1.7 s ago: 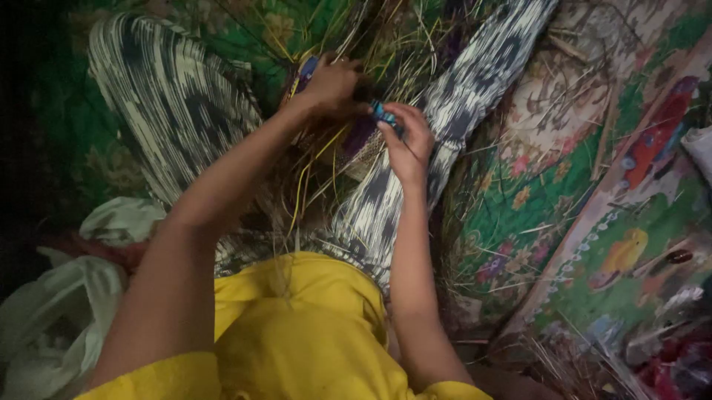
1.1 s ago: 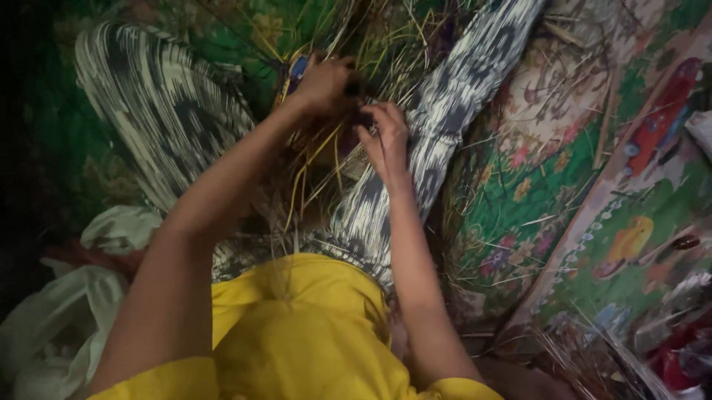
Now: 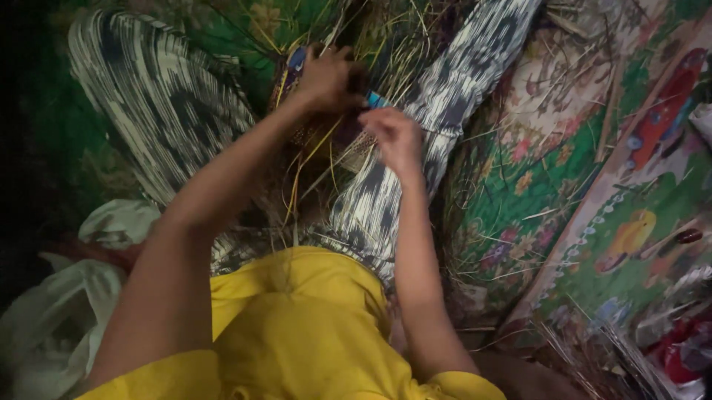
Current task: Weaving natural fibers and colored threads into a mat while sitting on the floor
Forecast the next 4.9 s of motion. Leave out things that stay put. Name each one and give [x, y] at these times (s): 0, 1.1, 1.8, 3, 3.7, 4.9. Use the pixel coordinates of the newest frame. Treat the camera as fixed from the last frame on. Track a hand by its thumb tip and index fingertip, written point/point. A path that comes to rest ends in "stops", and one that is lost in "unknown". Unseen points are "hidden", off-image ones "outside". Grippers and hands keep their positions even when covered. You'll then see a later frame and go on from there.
left hand: [364, 107]/[361, 74] [353, 91]/[357, 81] [357, 104]/[354, 78] [361, 113]/[368, 76] [356, 105]/[363, 93] [357, 93]/[353, 92]
right hand: [365, 123]/[363, 121] [382, 79]/[381, 76] [352, 126]/[370, 107] [407, 55]/[412, 47] [387, 104]/[408, 75] [361, 129]/[372, 107]

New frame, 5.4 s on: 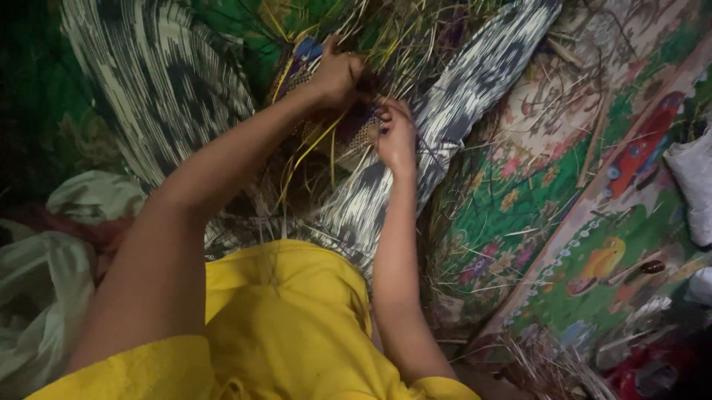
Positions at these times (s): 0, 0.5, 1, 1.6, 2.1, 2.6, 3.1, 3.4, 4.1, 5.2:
left hand: [364, 97]/[361, 90] [364, 95]/[365, 91] [363, 99]/[358, 87] [361, 105]/[364, 90] [370, 111]/[377, 99] [374, 109]/[379, 98] [379, 114]/[377, 96] [373, 121]/[379, 99] [377, 96]/[379, 91] [375, 87]/[376, 77]
right hand: [374, 130]/[379, 103] [366, 129]/[377, 108] [379, 101]/[382, 99] [384, 99]/[385, 98] [375, 119]/[381, 109] [392, 110]/[394, 99] [392, 105]/[395, 101] [418, 78]/[421, 71] [371, 127]/[382, 95] [353, 161]/[345, 147]

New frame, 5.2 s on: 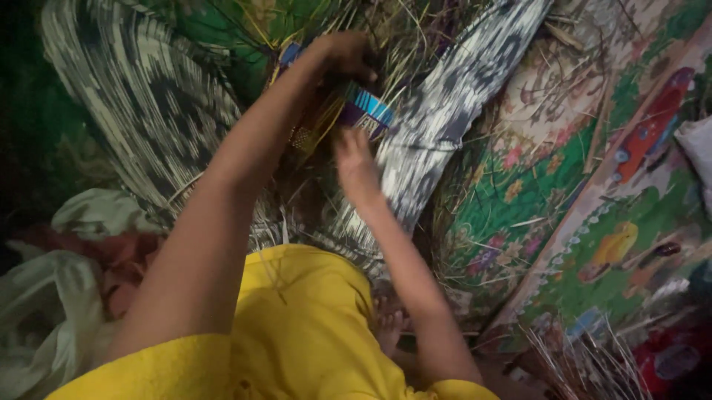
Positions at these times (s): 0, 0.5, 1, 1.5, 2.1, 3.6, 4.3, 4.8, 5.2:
left hand: [367, 78]/[367, 67] [370, 76]/[366, 65] [357, 48]/[357, 45] [365, 106]/[373, 90] [367, 100]/[366, 96] [364, 110]/[371, 96] [370, 105]/[374, 100] [368, 111]/[368, 98] [371, 100]/[363, 97]
right hand: [347, 158]/[339, 143] [327, 150]/[329, 122] [410, 138]/[402, 118] [364, 127]/[376, 109] [380, 109]/[383, 98] [372, 134]/[383, 106] [375, 118]/[377, 112] [384, 105]/[387, 101] [396, 105]/[399, 97]

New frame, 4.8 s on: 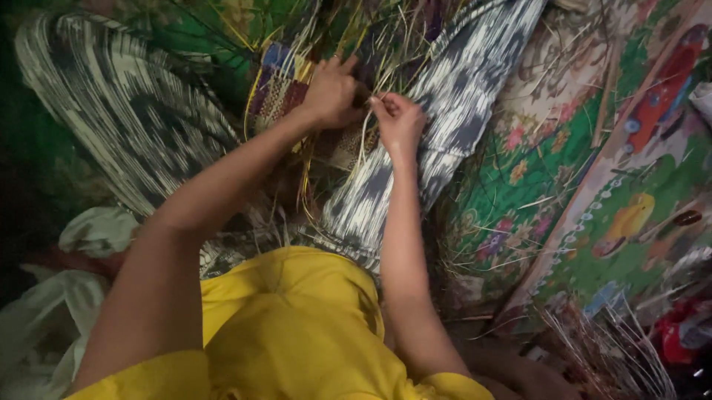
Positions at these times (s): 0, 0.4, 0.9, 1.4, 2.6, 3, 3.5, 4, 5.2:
right hand: [375, 102]/[379, 98] [388, 101]/[391, 93] [377, 115]/[389, 87] [369, 128]/[365, 117] [377, 103]/[383, 92] [362, 142]/[368, 137] [418, 152]/[421, 148] [371, 138]/[375, 107] [373, 112]/[381, 104]

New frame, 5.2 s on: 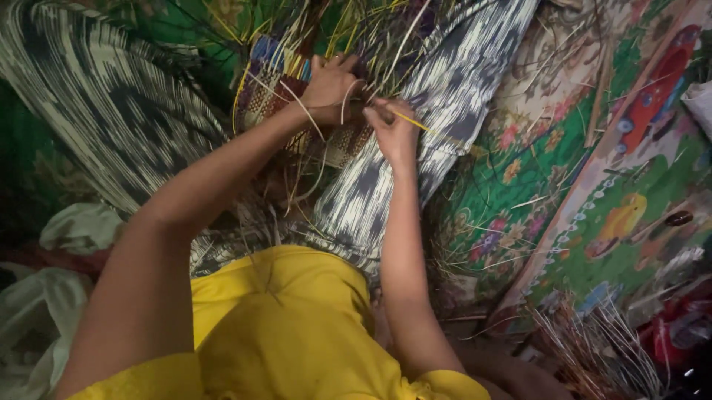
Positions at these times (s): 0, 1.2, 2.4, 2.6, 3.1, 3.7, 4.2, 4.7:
left hand: [360, 110]/[352, 96] [363, 103]/[358, 84] [373, 111]/[347, 99] [362, 119]/[355, 104] [380, 107]/[359, 103] [365, 111]/[365, 93] [380, 119]/[367, 110] [373, 95]/[372, 97]
right hand: [367, 112]/[375, 104] [368, 125]/[369, 118] [384, 108]/[385, 101] [391, 90]/[392, 79] [377, 120]/[380, 112] [389, 108]/[392, 95] [394, 88]/[396, 85] [393, 124]/[394, 111]

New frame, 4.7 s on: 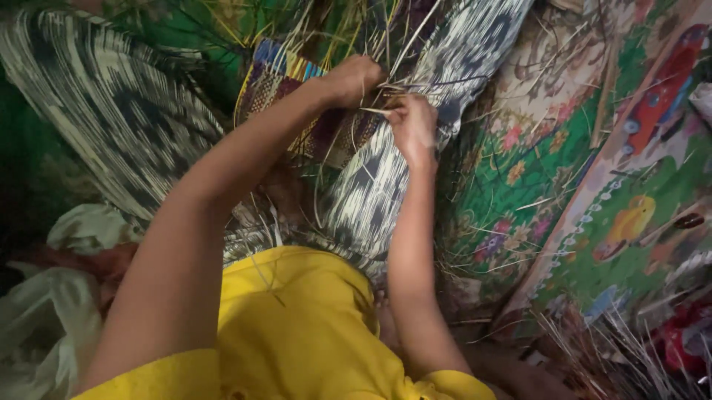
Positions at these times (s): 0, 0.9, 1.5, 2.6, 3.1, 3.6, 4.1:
left hand: [373, 89]/[372, 92] [364, 83]/[365, 82] [368, 84]/[361, 81] [371, 87]/[366, 79] [377, 92]/[371, 77] stops
right hand: [393, 119]/[394, 105] [395, 114]/[387, 108] [386, 116]/[384, 112] [383, 116]/[386, 106] [382, 114]/[381, 109] [371, 111]/[374, 105] [364, 113]/[371, 105]

